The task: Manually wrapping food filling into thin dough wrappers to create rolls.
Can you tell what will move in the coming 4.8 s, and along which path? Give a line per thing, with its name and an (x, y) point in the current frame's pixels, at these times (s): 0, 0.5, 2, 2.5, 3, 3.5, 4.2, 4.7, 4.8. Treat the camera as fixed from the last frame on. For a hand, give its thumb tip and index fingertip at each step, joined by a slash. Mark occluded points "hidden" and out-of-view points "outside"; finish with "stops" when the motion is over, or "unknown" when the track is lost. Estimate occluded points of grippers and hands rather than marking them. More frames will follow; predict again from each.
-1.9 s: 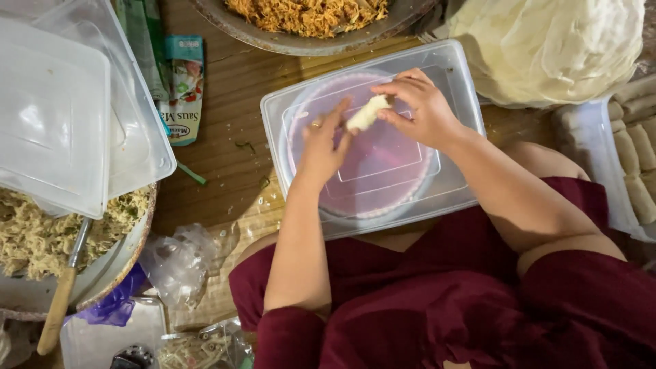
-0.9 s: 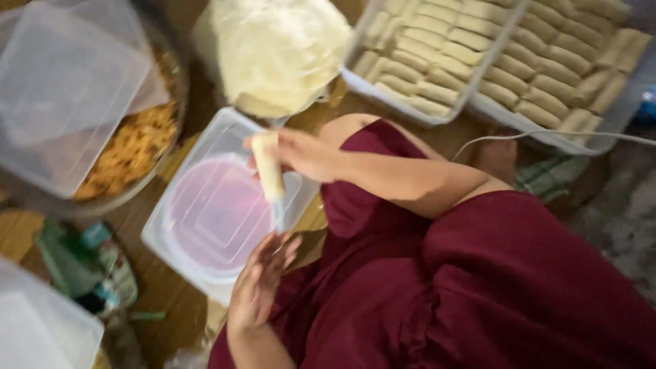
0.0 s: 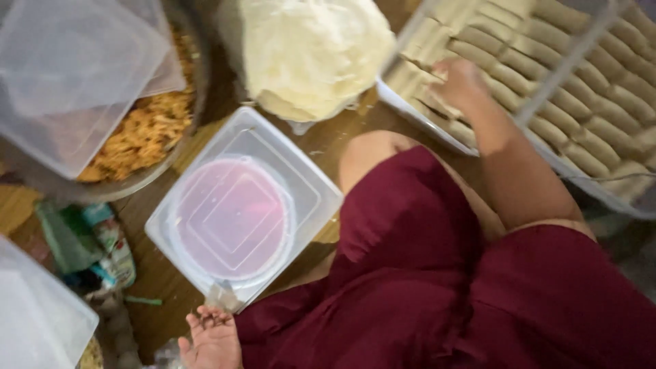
thin pale dough wrapper: hidden hidden (352, 23) (245, 183) (239, 249) (202, 213) (227, 214) (221, 206) (221, 206)
left hand: (182, 341)/(193, 319) (175, 343)/(186, 317) (169, 339)/(180, 323) (184, 306)/(163, 296) (199, 317)/(193, 316) (141, 292)/(137, 293) (187, 287)/(167, 274) (117, 256)/(100, 252) (116, 252)/(98, 249)
right hand: (434, 89)/(439, 75) (348, 20)/(394, 8) (327, 21)/(332, 6) (180, 210)/(189, 208) (214, 284)/(217, 272) (182, 220)/(178, 223) (220, 236)/(209, 227) (89, 164)/(52, 153) (80, 160)/(67, 156)

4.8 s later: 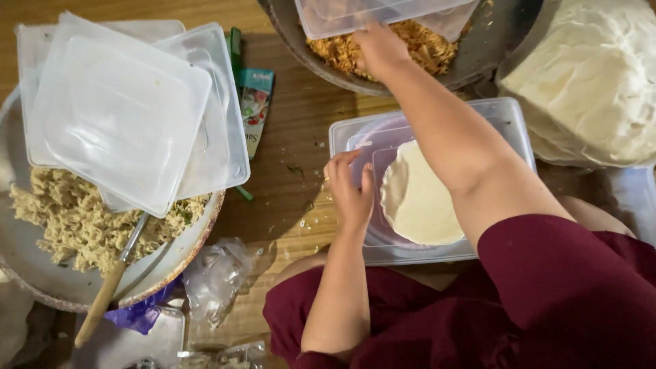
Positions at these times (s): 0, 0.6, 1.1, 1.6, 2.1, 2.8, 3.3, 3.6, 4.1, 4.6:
clump of orange shredded filling: hidden (370, 56) (425, 100) (444, 204) (441, 204) (433, 212) (437, 206) (440, 206) (435, 213) (437, 208)
left hand: (368, 167)/(360, 152) (366, 166)/(361, 155) (365, 175)/(363, 164) (428, 212)/(424, 205) (426, 217)/(417, 205) (427, 216)/(419, 204) (426, 215)/(422, 201) (428, 227)/(422, 203) (419, 221)/(419, 207) (416, 242)/(410, 237)
right hand: (366, 59)/(361, 47) (368, 55)/(371, 55) (448, 103)/(437, 96) (454, 209)/(457, 195) (465, 118)/(470, 125) (440, 214)/(442, 203) (456, 205)/(457, 198) (466, 205)/(449, 195) (449, 229)/(439, 211) (463, 226)/(466, 224)

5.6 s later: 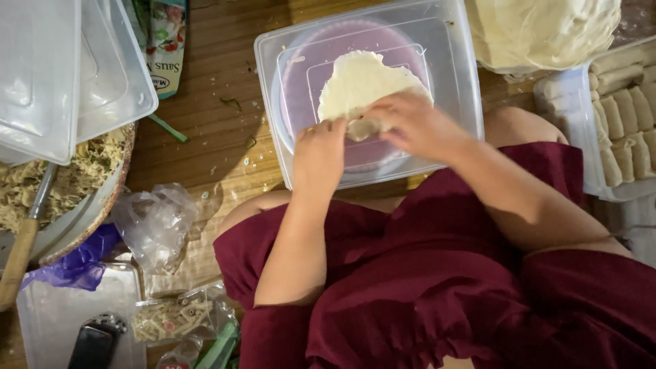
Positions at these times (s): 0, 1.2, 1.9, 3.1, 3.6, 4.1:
thin pale dough wrapper: (369, 97) (362, 92) (370, 69) (398, 46) (471, 150) outside
left hand: (338, 132)/(344, 131) (364, 142)/(362, 121) (360, 101)/(351, 90) (359, 97)/(366, 43) (320, 133)/(397, 103) (468, 201)/(467, 162)
right hand: (381, 133)/(368, 115) (376, 130)/(381, 116) (390, 90)/(390, 81) (389, 57)/(386, 25) (403, 176)/(421, 101) (602, 150)/(602, 132)

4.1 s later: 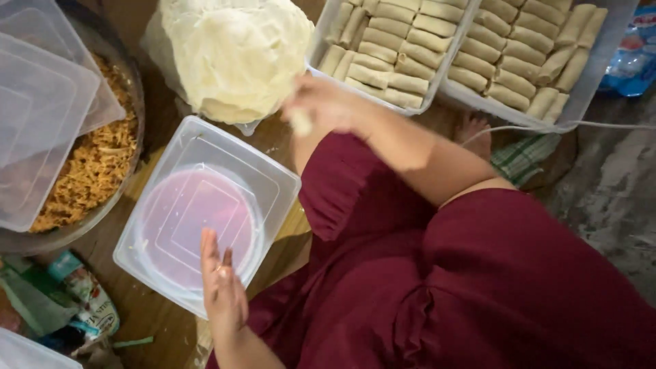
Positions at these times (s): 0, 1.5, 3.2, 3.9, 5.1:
thin pale dough wrapper: hidden hidden (247, 46) (191, 265) (180, 229)
left hand: (225, 266)/(215, 233) (145, 344)/(144, 340) (148, 328)/(137, 327) (130, 337)/(130, 332) (136, 277)/(123, 272)
right hand: (294, 107)/(284, 95) (277, 89)/(269, 81) (167, 19)/(171, 38) (151, 266)/(150, 261) (112, 223)/(111, 218)

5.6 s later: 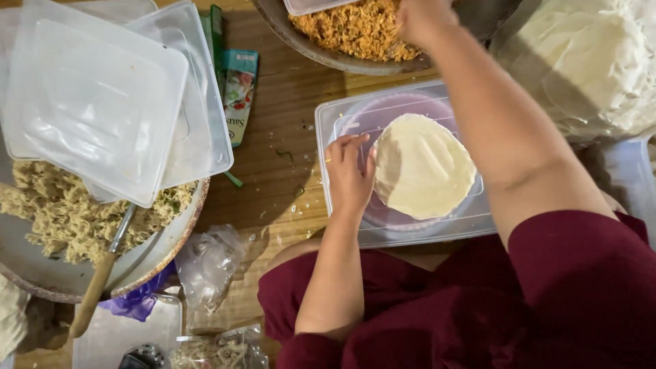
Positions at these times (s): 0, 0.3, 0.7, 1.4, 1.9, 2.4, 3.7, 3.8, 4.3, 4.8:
clump of orange shredded filling: hidden (395, 47) (418, 101) (425, 186) (424, 182) (424, 182) (428, 193) (431, 191) (421, 188) (421, 188)
left hand: (372, 154)/(366, 138) (375, 157)/(372, 142) (379, 165)/(376, 151) (414, 200)/(407, 185) (420, 191)/(410, 174) (406, 179)/(402, 175) (412, 217)/(406, 194) (411, 232)/(403, 217) (407, 226)/(402, 216) (392, 188)/(385, 180)
right hand: (408, 31)/(409, 35) (403, 53)/(418, 46) (426, 111)/(416, 99) (435, 198)/(436, 181) (437, 40)/(458, 29) (463, 124)/(459, 118) (441, 208)/(435, 188) (445, 207)/(444, 187) (445, 212)/(447, 211) (383, 26)/(400, 29)

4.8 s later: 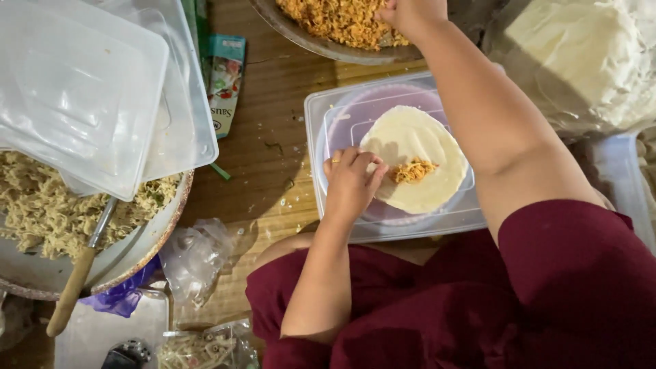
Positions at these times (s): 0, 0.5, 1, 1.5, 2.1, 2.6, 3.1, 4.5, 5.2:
thin pale dough wrapper: (414, 159) (414, 159) (412, 159) (411, 154) (422, 152) (425, 149) (420, 149) (419, 129) (413, 114)
small pinch of orange filling: (379, 16) (419, 63) (426, 164) hidden hidden hidden hidden hidden hidden
left hand: (386, 171)/(379, 163) (389, 177)/(381, 172) (402, 206)/(395, 198) (394, 189)/(393, 180) (381, 195)/(375, 194) (413, 188)/(412, 179) (418, 184)/(410, 166) (401, 139)/(395, 127) (392, 115)/(389, 111)
right hand: (379, 14)/(395, 17) (422, 65)/(431, 59) (438, 181)/(440, 168) (426, 164)/(429, 161) (410, 193)/(407, 182) (472, 176)/(473, 167) (440, 178)/(437, 175) (439, 134)/(431, 126) (430, 110)/(426, 100)

